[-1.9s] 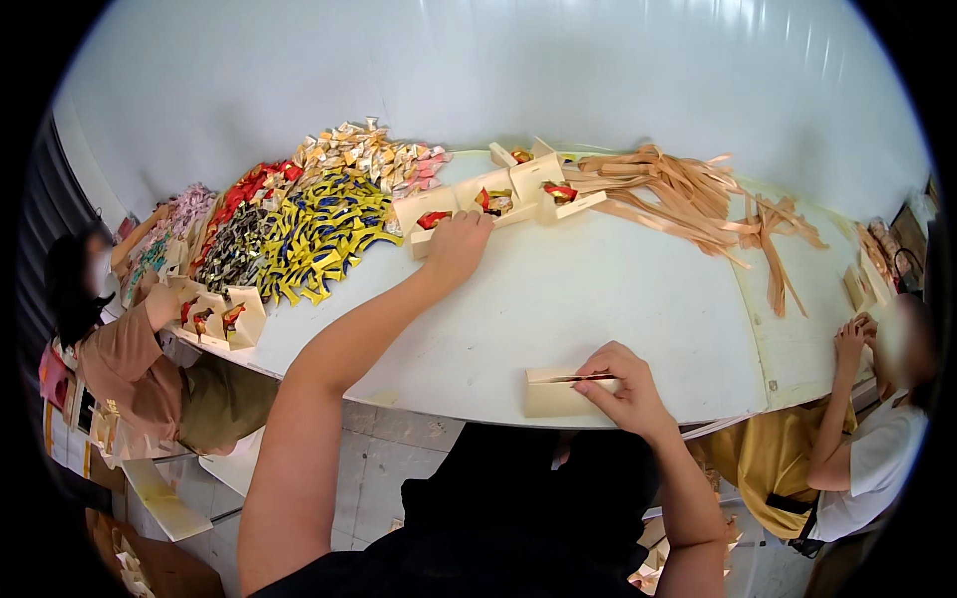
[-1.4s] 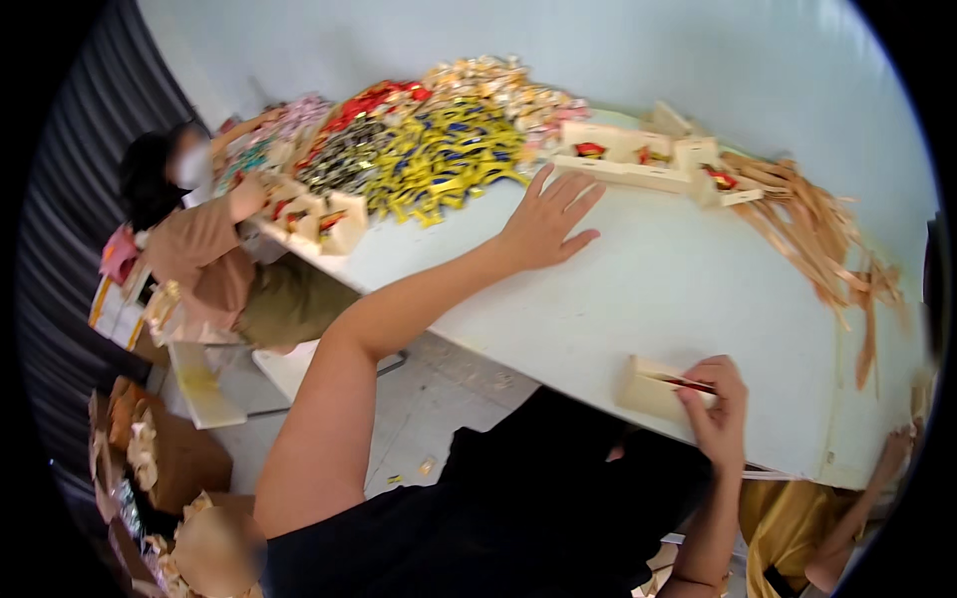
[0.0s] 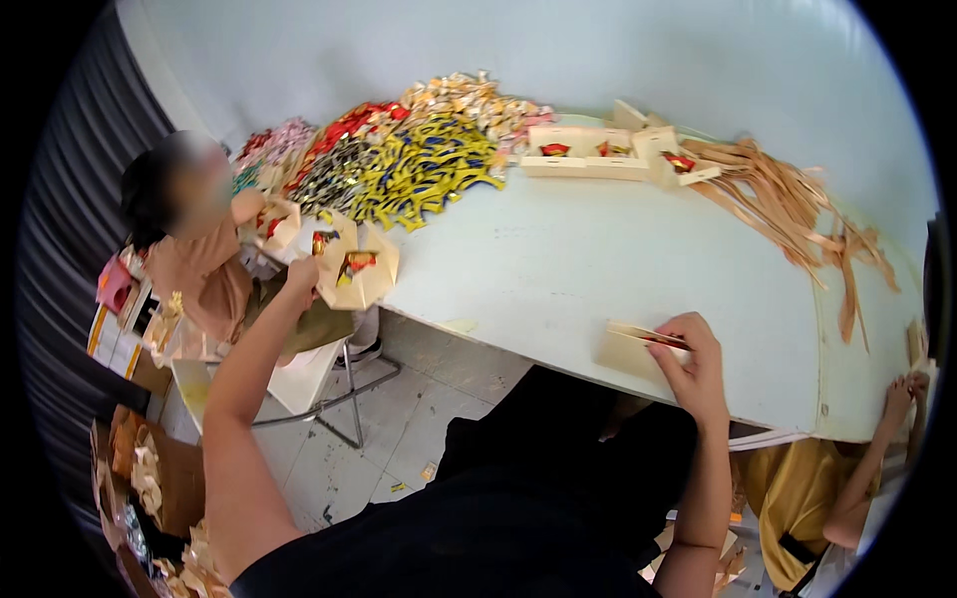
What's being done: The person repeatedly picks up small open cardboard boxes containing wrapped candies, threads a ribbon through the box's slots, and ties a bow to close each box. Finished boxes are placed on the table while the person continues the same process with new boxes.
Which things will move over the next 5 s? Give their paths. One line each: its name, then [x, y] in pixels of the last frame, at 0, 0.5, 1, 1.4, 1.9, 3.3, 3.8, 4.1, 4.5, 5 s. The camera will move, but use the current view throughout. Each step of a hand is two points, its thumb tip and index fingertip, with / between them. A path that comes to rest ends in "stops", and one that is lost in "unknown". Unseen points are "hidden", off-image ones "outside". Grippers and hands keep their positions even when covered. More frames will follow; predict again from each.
cream cardboard candy box: [643, 351] [638, 348] [650, 330] [652, 306] [651, 309] [658, 290] [646, 296] [654, 294] [656, 294] [647, 297]
cream cardboard candy box: [360, 268] [565, 202] [631, 184] stops
cream cardboard candy box: [325, 241] [506, 182] [528, 175] stops
peach satin ribbon: hidden hidden hidden hidden hidden [788, 307] [773, 293] stops
left hand: [316, 258]/[324, 261] [513, 195]/[522, 203] [616, 248]/[599, 231] [644, 320]/[648, 291] [645, 331]/[652, 296] [653, 307]/[651, 272] [655, 321]/[642, 268] [657, 321]/[640, 254] [656, 323]/[646, 252] [648, 312]/[655, 284]
right hand: [655, 346]/[664, 339] [649, 341]/[659, 331] [665, 322]/[672, 320] [707, 235]/[709, 238] [738, 214]/[741, 213] [746, 228]/[750, 229] [649, 284]/[651, 279] [642, 275]/[642, 273] [641, 276]/[639, 271] [670, 300]/[671, 285]

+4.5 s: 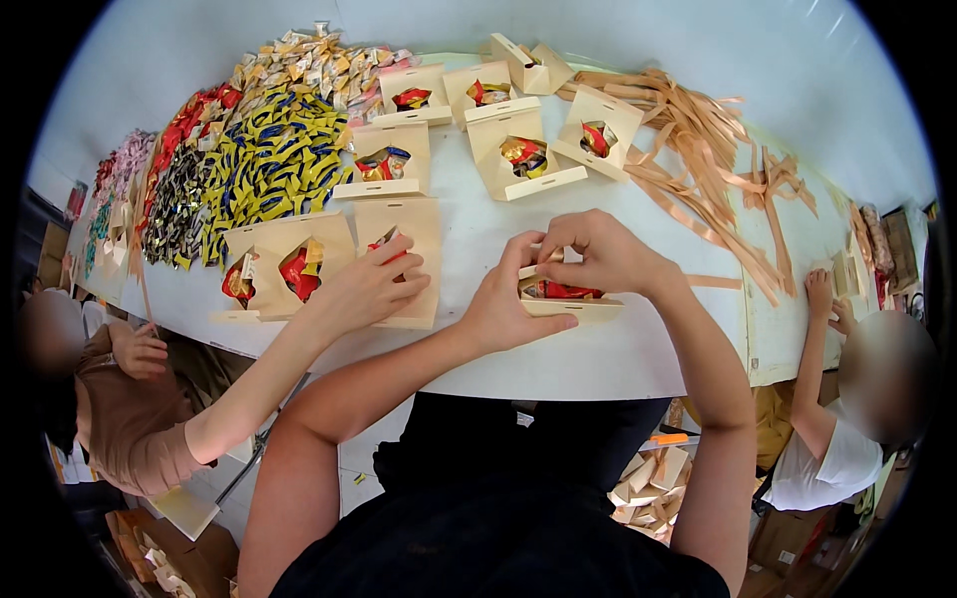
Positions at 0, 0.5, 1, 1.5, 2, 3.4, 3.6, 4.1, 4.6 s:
cream cardboard candy box: [565, 292] [555, 292] [565, 289] [561, 292] [564, 290] [574, 310] [576, 310] [585, 311] [591, 293]
peach satin ribbon: [700, 280] [700, 279] [709, 295] [685, 342] [687, 343] [553, 300] [550, 296] [588, 260] [611, 280]
left hand: [569, 320]/[546, 239] [557, 308]/[561, 272] [557, 303]/[556, 273] [556, 312]/[556, 274] [554, 307]/[546, 286] [432, 277]/[427, 265] [547, 325]/[536, 330] [583, 253]/[589, 272] [599, 286]/[601, 286]
right hand: [546, 276]/[542, 268] [582, 297]/[581, 276] [645, 272]/[623, 278] [598, 302]/[592, 310] [593, 306]/[587, 320] [577, 303]/[594, 320] [576, 299]/[589, 317] [587, 302]/[595, 311] [621, 264]/[642, 280]

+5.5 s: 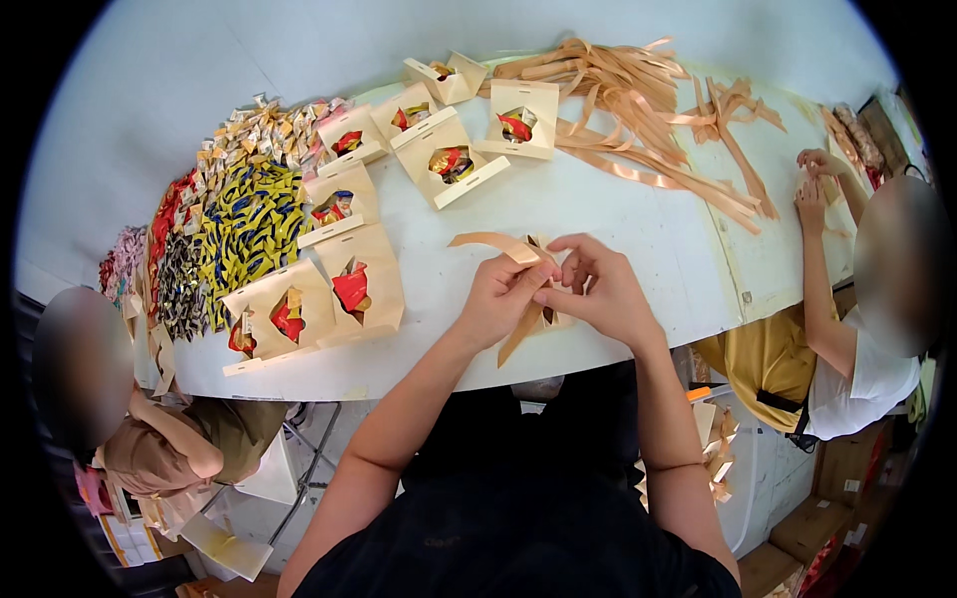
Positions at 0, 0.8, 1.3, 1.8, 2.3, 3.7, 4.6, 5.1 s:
cream cardboard candy box: [543, 292] [541, 309] [535, 287] [533, 285] [534, 283] [553, 294] [551, 309] [542, 312]
peach satin ribbon: [520, 257] [528, 279] [538, 279] [530, 277] [529, 293] [572, 277] [561, 293] [556, 297]
left hand: [543, 266]/[553, 278] [510, 269]/[540, 256] [469, 277]/[497, 294] [506, 295]/[500, 290] [505, 331]/[504, 329] [553, 294]/[556, 279] [550, 292]/[550, 276] [542, 296]/[551, 293]
right hand: [544, 287]/[553, 271] [549, 272]/[537, 278] [616, 254]/[598, 256] [553, 279]/[551, 266] [549, 275]/[558, 274] [583, 231]/[589, 275] [560, 301]/[559, 293] [551, 302]/[557, 296]

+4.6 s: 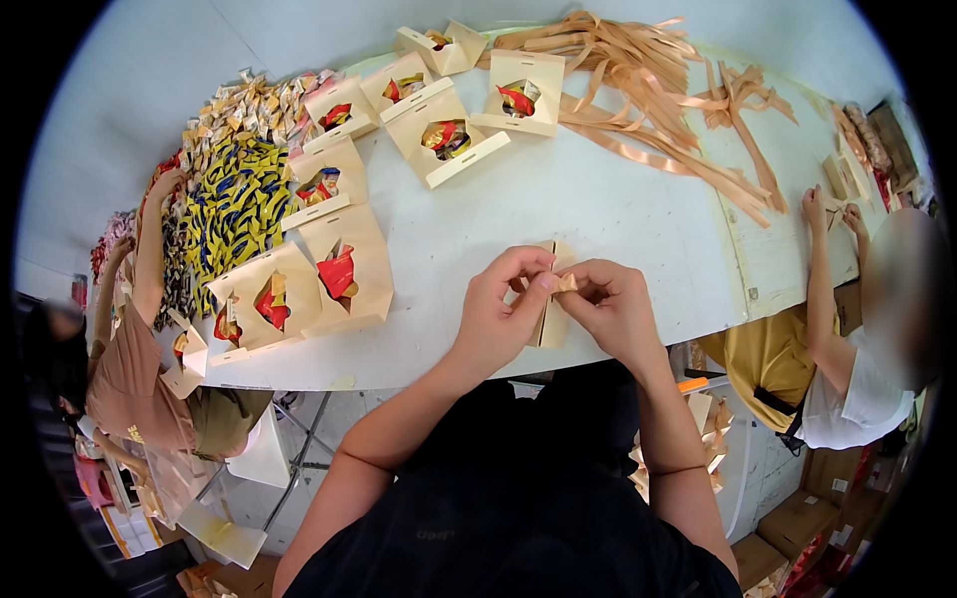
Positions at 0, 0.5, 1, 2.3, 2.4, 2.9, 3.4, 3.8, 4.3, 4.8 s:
cream cardboard candy box: [550, 299] [541, 302] [661, 381] hidden hidden hidden hidden hidden hidden hidden
cream cardboard candy box: [344, 269] [344, 269] [344, 269] [439, 307] [444, 305] [489, 267] [517, 248] [515, 252] [496, 260] [492, 253]
peach satin ribbon: [562, 283] [556, 286] [690, 398] hidden hidden hidden hidden hidden hidden hidden
left hand: [550, 281]/[551, 264] [542, 285]/[551, 282] [494, 359]/[487, 345] [434, 360]/[442, 356] [432, 337]/[435, 333] [458, 271]/[454, 268] [498, 266]/[484, 259] [508, 263]/[488, 238] [490, 265]/[485, 233] [482, 264]/[482, 230]
right hand: [560, 290]/[559, 281] [550, 292]/[557, 285] [716, 404]/[719, 407] [450, 312]/[420, 255] [452, 313]/[428, 268] [473, 238]/[470, 231] [515, 210]/[521, 208] [514, 218]/[528, 212] [508, 256]/[511, 238] [541, 194]/[540, 187]

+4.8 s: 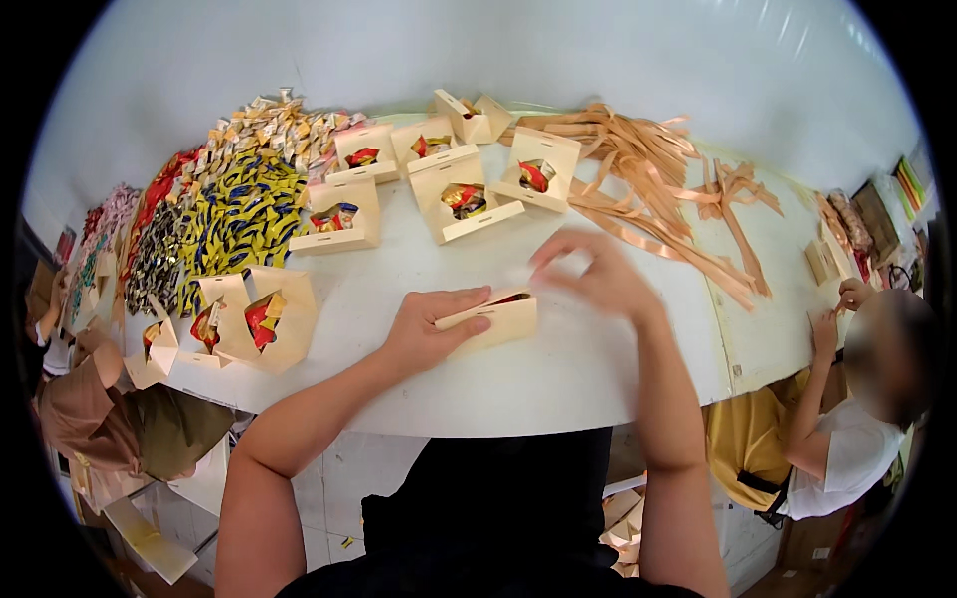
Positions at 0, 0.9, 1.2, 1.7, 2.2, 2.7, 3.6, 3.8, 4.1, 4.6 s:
cream cardboard candy box: [495, 318] [486, 307] [490, 306] [490, 307] [487, 305] [467, 286] [471, 300] [481, 307] [515, 347] [521, 349]
peach satin ribbon: hidden hidden hidden [724, 186] [760, 114] [543, 392] [544, 405] [548, 402] [482, 310] [484, 336]
left hand: [484, 326]/[490, 293] [479, 321]/[481, 287] [483, 314]/[482, 283] [489, 314]/[490, 287] [484, 309]/[482, 279] [471, 297]/[461, 265] [456, 285]/[463, 286] [453, 284]/[458, 289] [436, 280]/[446, 288] [496, 372]/[483, 383]
right hand: [553, 265]/[553, 258] [613, 198]/[619, 198] [631, 206]/[629, 203] [753, 163]/[746, 187] [834, 20]/[807, 10] [496, 273]/[489, 285] [481, 281]/[479, 289] [479, 286]/[498, 306] [502, 318]/[546, 340] [517, 316]/[542, 339]

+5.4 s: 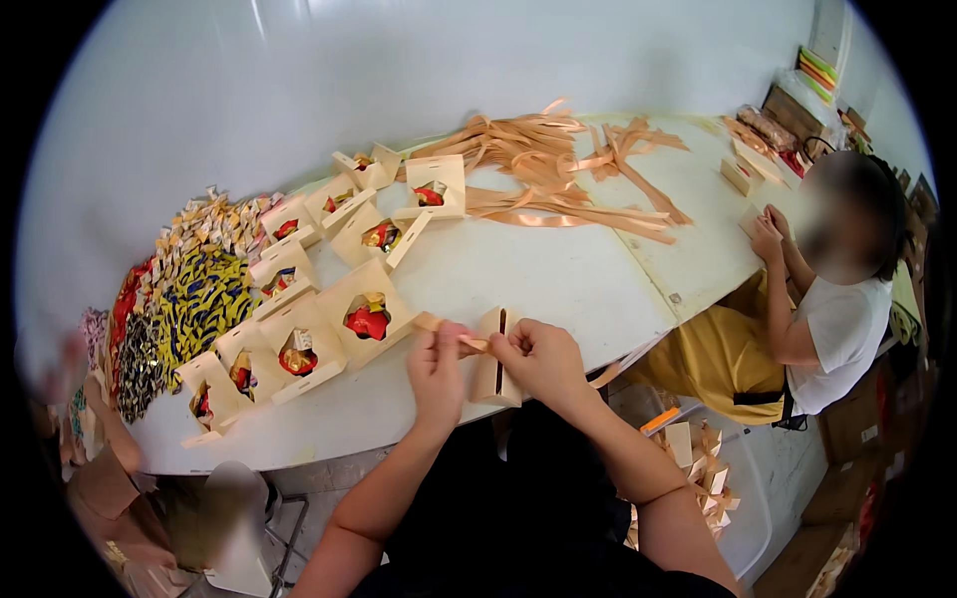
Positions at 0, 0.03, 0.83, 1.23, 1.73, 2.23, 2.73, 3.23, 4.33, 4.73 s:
peach satin ribbon: [473, 341] [471, 343] [507, 312] [524, 310] [500, 300] [502, 339] [491, 334] [475, 330] [494, 338] [495, 340]
left hand: [444, 328]/[465, 335] [430, 327]/[455, 333] [491, 313]/[504, 313] [531, 324]/[532, 316] [500, 310]/[523, 318] [503, 311]/[522, 319] [486, 328]/[502, 307] [449, 321]/[485, 305] [482, 370]/[476, 366] [477, 345]/[484, 335]
right hand: [494, 339]/[515, 355] [494, 340]/[515, 355] [508, 326]/[504, 351] [509, 277]/[534, 303] [516, 284]/[516, 295] [515, 335]/[519, 315] [496, 309]/[504, 320] [510, 313]/[497, 326] [517, 336]/[514, 325] [507, 342]/[514, 340]

